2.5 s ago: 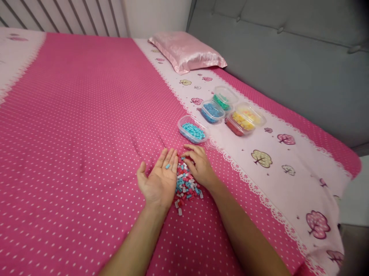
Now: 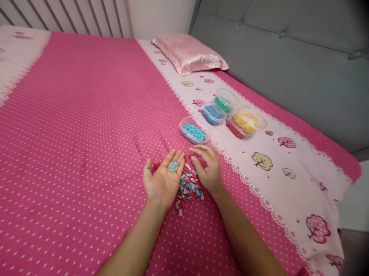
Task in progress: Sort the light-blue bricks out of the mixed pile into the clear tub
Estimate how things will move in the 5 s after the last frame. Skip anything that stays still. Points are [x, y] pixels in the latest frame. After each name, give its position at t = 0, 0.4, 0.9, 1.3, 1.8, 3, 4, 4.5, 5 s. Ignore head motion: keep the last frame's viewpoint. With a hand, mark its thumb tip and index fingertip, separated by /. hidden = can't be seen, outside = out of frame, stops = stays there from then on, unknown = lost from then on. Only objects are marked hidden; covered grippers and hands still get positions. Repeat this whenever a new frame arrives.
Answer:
handful of light-blue bricks: [174, 166] [173, 166] [173, 166] [173, 166] [173, 167] [173, 167] [173, 166] [174, 166] [162, 160]
left hand: [153, 157]/[173, 150] [153, 157]/[172, 150] [153, 157]/[173, 150] [153, 157]/[173, 151] [152, 157]/[172, 150] [153, 158]/[171, 150] [152, 157]/[172, 151] [153, 157]/[173, 150] [138, 153]/[161, 145]
right hand: [195, 158]/[189, 151] [201, 175]/[196, 169] [199, 176]/[195, 172] [193, 165]/[192, 161] [190, 161]/[183, 155] [194, 166]/[188, 166] [191, 170]/[189, 165] [183, 163]/[179, 158] [181, 173]/[178, 166]

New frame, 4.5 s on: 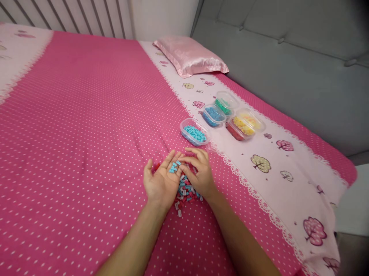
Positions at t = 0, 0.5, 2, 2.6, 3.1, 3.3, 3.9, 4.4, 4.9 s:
handful of light-blue bricks: [174, 167] [163, 161] [152, 158] [166, 161] [162, 158] [152, 156] [147, 155] [149, 156] [153, 157]
left hand: [153, 158]/[173, 151] [139, 154]/[161, 146] [126, 156]/[147, 145] [140, 153]/[164, 144] [136, 152]/[161, 143] [124, 151]/[150, 140] [118, 151]/[144, 140] [120, 151]/[147, 141] [126, 151]/[151, 142]
right hand: [183, 164]/[180, 159] [181, 174]/[179, 167] [172, 171]/[168, 169] [180, 156]/[175, 154] [183, 164]/[183, 157] [182, 189]/[185, 170] [185, 171]/[181, 167] [185, 164]/[181, 159] [184, 163]/[181, 158]

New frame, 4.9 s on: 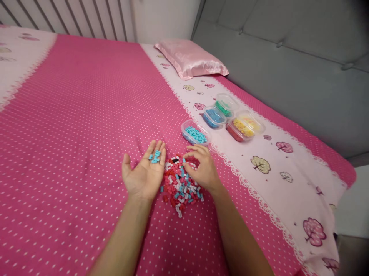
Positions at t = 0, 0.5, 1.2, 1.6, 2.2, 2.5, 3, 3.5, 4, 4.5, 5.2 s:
handful of light-blue bricks: [155, 157] [165, 163] [146, 156] [160, 160] [166, 162] [157, 160] [157, 160] [159, 160] [170, 164] [165, 162] [162, 162]
left hand: [130, 151]/[153, 142] [142, 153]/[166, 145] [119, 152]/[142, 140] [135, 152]/[158, 142] [143, 152]/[165, 145] [134, 152]/[155, 144] [134, 152]/[157, 144] [136, 153]/[159, 145] [149, 152]/[172, 148] [146, 152]/[167, 147] [143, 152]/[164, 146]
right hand: [185, 163]/[183, 158] [173, 166]/[167, 156] [165, 192]/[164, 188] [175, 165]/[173, 161] [188, 157]/[182, 152] [184, 173]/[182, 168] [184, 175]/[183, 172] [187, 170]/[185, 168] [191, 157]/[189, 155] [193, 160]/[192, 158] [191, 174]/[187, 170]

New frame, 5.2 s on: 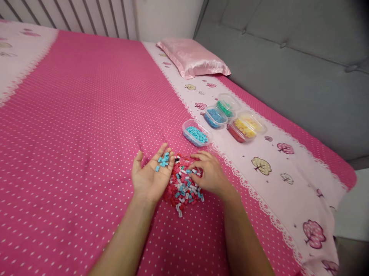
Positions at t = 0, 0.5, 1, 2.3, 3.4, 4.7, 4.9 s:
handful of light-blue bricks: [163, 161] [170, 164] [178, 167] [172, 165] [143, 159] [189, 116] hidden
left hand: [144, 151]/[165, 145] [152, 152]/[172, 148] [162, 154]/[181, 151] [159, 154]/[177, 151] [134, 145]/[143, 156] [174, 97]/[193, 101] [185, 92]/[199, 101]
right hand: [191, 173]/[188, 170] [190, 167]/[188, 162] [196, 160]/[193, 157] [204, 165]/[201, 159] [248, 180]/[254, 170] stops

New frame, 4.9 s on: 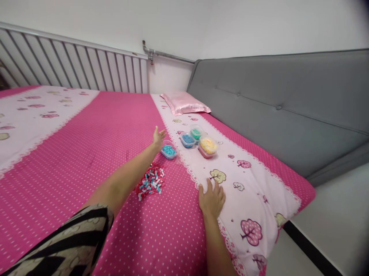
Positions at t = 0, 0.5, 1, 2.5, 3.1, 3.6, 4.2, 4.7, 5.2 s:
pile of mixed red, white and blue bricks: [150, 180] [150, 180] [150, 180] [150, 180] [150, 180] [150, 180] [150, 180] [148, 184] [147, 173]
left hand: [156, 126]/[166, 130] [138, 133]/[143, 131] [69, 207]/[75, 189] [77, 210]/[76, 193] [79, 210]/[78, 193] [80, 208]/[78, 191] [86, 199]/[82, 184] [153, 202]/[139, 170] [149, 177]/[149, 164]
right hand: [202, 186]/[209, 179] [202, 186]/[209, 180] [201, 188]/[209, 181] [202, 191]/[209, 184] [203, 190]/[209, 184] [202, 192]/[210, 185] [202, 193]/[210, 185] [169, 200]/[180, 174] [143, 184]/[149, 162]

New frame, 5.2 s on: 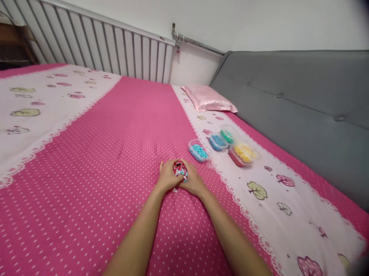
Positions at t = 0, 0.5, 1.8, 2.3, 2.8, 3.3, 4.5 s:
small light-blue brick: hidden hidden hidden hidden hidden [191, 164] [171, 173]
left hand: [182, 176]/[180, 162] [174, 158]/[179, 157] [160, 163]/[165, 160] [162, 163]/[170, 158] [164, 164]/[172, 157] [164, 164]/[173, 157] [160, 165]/[170, 164]
right hand: [175, 184]/[180, 160] [183, 178]/[181, 160] [195, 173]/[191, 165] [193, 166]/[190, 161] [190, 169]/[187, 166] [192, 165]/[192, 164] [191, 169]/[187, 164]

